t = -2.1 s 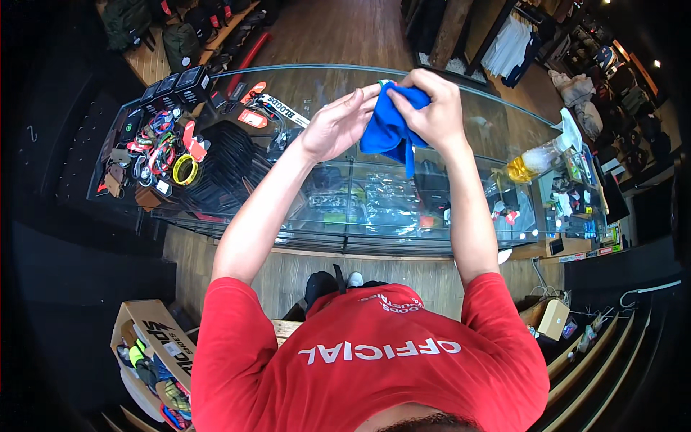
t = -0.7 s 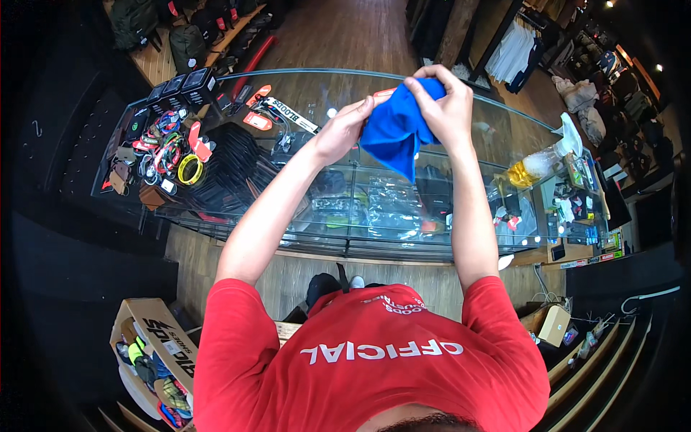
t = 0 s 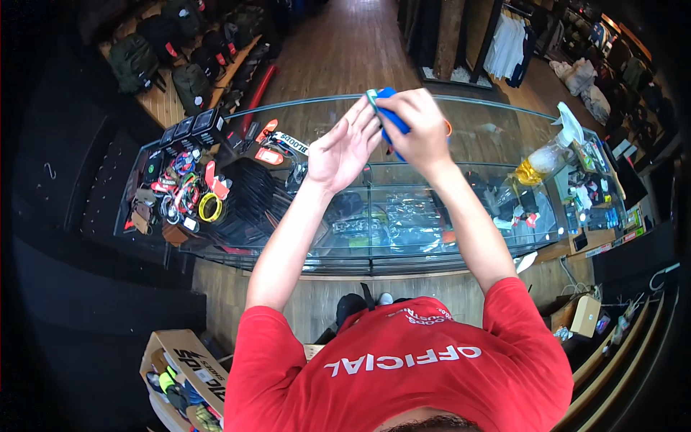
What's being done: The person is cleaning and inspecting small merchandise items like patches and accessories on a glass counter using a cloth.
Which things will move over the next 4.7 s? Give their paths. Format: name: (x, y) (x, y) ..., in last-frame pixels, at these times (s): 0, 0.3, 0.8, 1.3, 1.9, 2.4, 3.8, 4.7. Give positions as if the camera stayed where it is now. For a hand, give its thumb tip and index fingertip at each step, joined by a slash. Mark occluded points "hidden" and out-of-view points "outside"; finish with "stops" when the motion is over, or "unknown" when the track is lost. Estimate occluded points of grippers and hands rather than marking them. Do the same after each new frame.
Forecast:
blue cleaning cloth: (391, 116) (397, 159) (386, 153) (376, 159) (390, 164) (392, 161) (382, 159) (399, 160)
green and white wristband with red tag: (373, 99) (359, 99) (349, 101) (347, 113) (350, 112) (370, 115) (362, 113) (375, 117)
left hand: (342, 115)/(373, 94) (332, 112)/(349, 82) (325, 111)/(341, 84) (345, 127)/(348, 86) (343, 139)/(351, 87) (367, 139)/(380, 111) (352, 115)/(372, 96) (369, 130)/(387, 124)
right hand: (388, 116)/(387, 101) (393, 137)/(385, 126) (381, 136)/(376, 125) (373, 135)/(368, 124) (380, 144)/(379, 130) (377, 130)/(381, 115) (376, 136)/(380, 128) (386, 122)/(397, 111)

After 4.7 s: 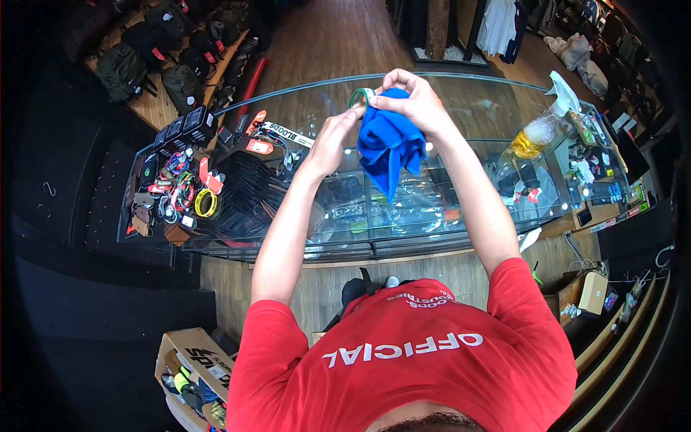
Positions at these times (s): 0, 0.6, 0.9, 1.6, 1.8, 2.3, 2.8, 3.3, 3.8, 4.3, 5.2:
blue cleaning cloth: (389, 139) (368, 117) (370, 145) (341, 133) (306, 138) (334, 143) (341, 143) (369, 155) (396, 143) (379, 97) (463, 136)
green and white wristband with red tag: (362, 98) (370, 95) (355, 93) (367, 87) (362, 84) (341, 88) (352, 96) (356, 101) (365, 95) (366, 106) (326, 90)
left hand: (355, 112)/(375, 104) (342, 100)/(376, 95) (326, 92)/(358, 78) (343, 103)/(371, 90) (341, 104)/(370, 87) (307, 89)/(342, 70) (322, 89)/(353, 79) (333, 94)/(369, 88) (361, 115)/(369, 104) (327, 92)/(372, 89) (303, 87)/(321, 70)
right hand: (373, 102)/(383, 91) (387, 86)/(393, 78) (378, 125)/(373, 116) (379, 97)/(380, 88) (373, 102)/(376, 89) (381, 120)/(367, 108) (384, 130)/(368, 117) (368, 116)/(364, 107) (382, 93)/(375, 94) (383, 91)/(382, 72) (449, 110)/(451, 95)

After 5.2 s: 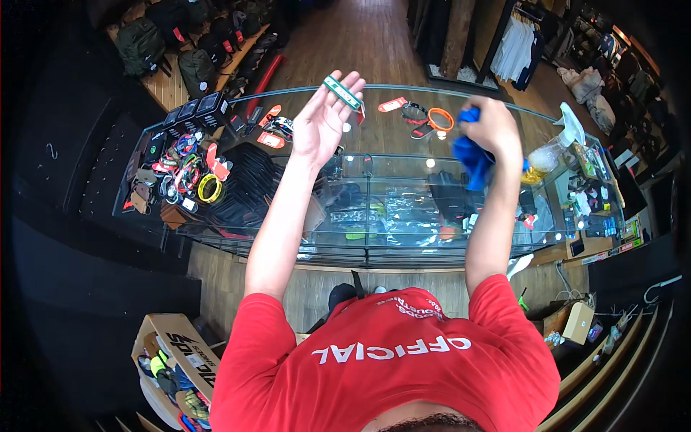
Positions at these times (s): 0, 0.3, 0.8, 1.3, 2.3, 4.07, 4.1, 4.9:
blue cleaning cloth: (473, 152) (486, 169) stops
green and white wristband with red tag: (343, 94) (358, 110) (336, 134) (333, 122) (373, 129) stops
left hand: (322, 88)/(341, 74) (343, 102)/(356, 104) (312, 111)/(318, 124) (302, 112)/(313, 121) (369, 117)/(373, 120) (376, 126)/(371, 105) (376, 126)/(372, 105) (380, 128)/(377, 108)
right hand: (458, 127)/(461, 113) (428, 138)/(443, 118) (347, 161)/(343, 146) (385, 121)/(385, 106) (383, 132)/(383, 118) (375, 133)/(377, 113) (376, 134)/(379, 112) (378, 135)/(392, 113)

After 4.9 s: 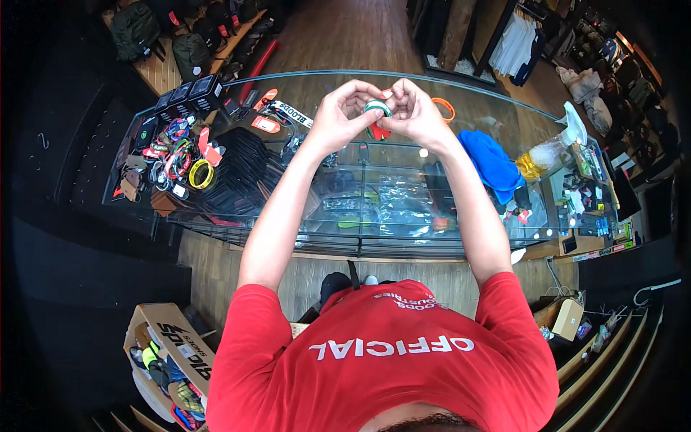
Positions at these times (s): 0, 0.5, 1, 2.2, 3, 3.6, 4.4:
green and white wristband with red tag: (377, 110) (381, 102) (376, 100) (385, 92) (386, 93) (380, 103) (404, 272)
left hand: (383, 115)/(380, 94) (383, 118)/(380, 97) (377, 110)/(376, 95) (380, 106)/(376, 86) (380, 113)/(378, 100) (379, 111)/(371, 79) (350, 80)/(375, 91)
right hand: (380, 122)/(395, 100) (385, 108)/(405, 95) (384, 123)/(400, 102) (387, 106)/(401, 96) (388, 107)/(405, 90) (387, 106)/(387, 91) (420, 279)/(422, 264)

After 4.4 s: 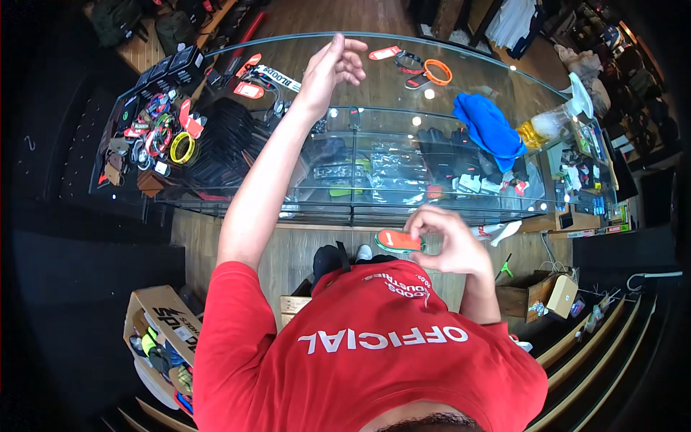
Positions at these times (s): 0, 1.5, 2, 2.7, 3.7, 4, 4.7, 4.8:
blue cleaning cloth: (489, 129) (489, 129) (489, 129) (489, 129) (489, 129) (489, 129) (489, 111) (490, 104)
green and white wristband with red tag: (398, 242) (369, 118) stops
yellow wristband with red tag: (182, 147) (182, 147) (182, 147) (182, 147) (181, 151) (205, 126) (361, 13) (360, 17)
right hand: (415, 249)/(417, 233) (362, 129)/(373, 119) (360, 130)/(373, 118) (368, 139)/(385, 121) (456, 129)/(453, 117) (445, 132)/(444, 117) (498, 102)/(504, 78) (499, 95)/(498, 64)

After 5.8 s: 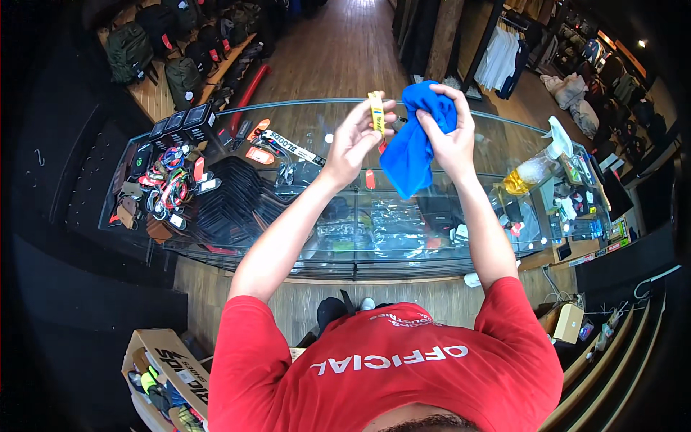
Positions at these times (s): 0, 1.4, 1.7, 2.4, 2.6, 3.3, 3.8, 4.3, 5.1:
blue cleaning cloth: (417, 138) (410, 158) (409, 154) (404, 171) (413, 168) (413, 148) (413, 144) (404, 162) (409, 157)
yellow wristband with red tag: (377, 112) (389, 127) (383, 120) (377, 122) (385, 118) (393, 114) (386, 113) (377, 106) (392, 114)
left hand: (379, 132)/(382, 95) (361, 111)/(397, 109) (364, 115)/(403, 118) (376, 127)/(393, 114) (393, 145)/(397, 123) (370, 131)/(389, 113) (350, 107)/(380, 98) (347, 103)/(373, 92) (369, 120)/(400, 127)
right hand: (418, 116)/(429, 88) (405, 141)/(403, 121) (404, 149)/(395, 135) (390, 152)/(387, 132) (407, 131)/(403, 118) (415, 128)/(415, 104) (413, 130)/(411, 106) (400, 139)/(396, 122) (404, 136)/(400, 113)

